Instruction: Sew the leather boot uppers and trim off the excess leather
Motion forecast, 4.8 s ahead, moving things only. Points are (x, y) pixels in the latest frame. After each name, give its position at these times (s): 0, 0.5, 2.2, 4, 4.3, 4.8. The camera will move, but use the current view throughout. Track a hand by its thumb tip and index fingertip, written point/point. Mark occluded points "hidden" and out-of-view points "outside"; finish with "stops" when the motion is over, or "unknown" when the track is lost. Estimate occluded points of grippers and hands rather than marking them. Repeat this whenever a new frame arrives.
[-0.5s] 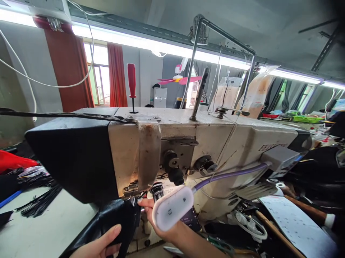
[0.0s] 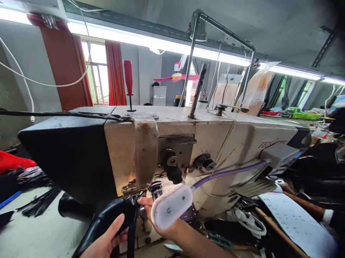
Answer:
dark leather boot upper: (105, 221) (95, 220) outside outside outside outside
green and yellow handled scissors: (179, 249) (179, 249) (179, 249) outside outside outside
right hand: (146, 211)/(140, 215) (148, 210)/(139, 211) outside unknown

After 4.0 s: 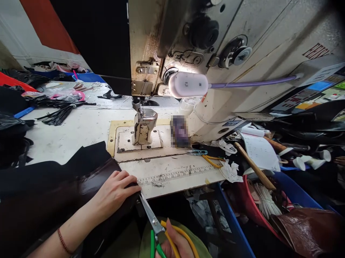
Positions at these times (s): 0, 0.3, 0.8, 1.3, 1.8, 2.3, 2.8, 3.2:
dark leather boot upper: (67, 201) (72, 198) (76, 196) (77, 195) (80, 192) (80, 192) (78, 194) (79, 197)
green and yellow handled scissors: (158, 229) (157, 232) (156, 229) (154, 230) (153, 226) (153, 222) (153, 223) (154, 231)
left hand: (132, 186)/(141, 190) (132, 186)/(140, 189) (133, 187)/(137, 189) (138, 188)/(136, 192) (136, 188)/(139, 195) (135, 188)/(135, 196) (137, 186)/(134, 194) (136, 203)/(136, 209)
right hand: (172, 216)/outside (171, 213)/outside (171, 211)/outside (165, 212)/outside (159, 220)/outside (162, 202)/(157, 256) (159, 209)/(156, 256) (162, 210)/outside

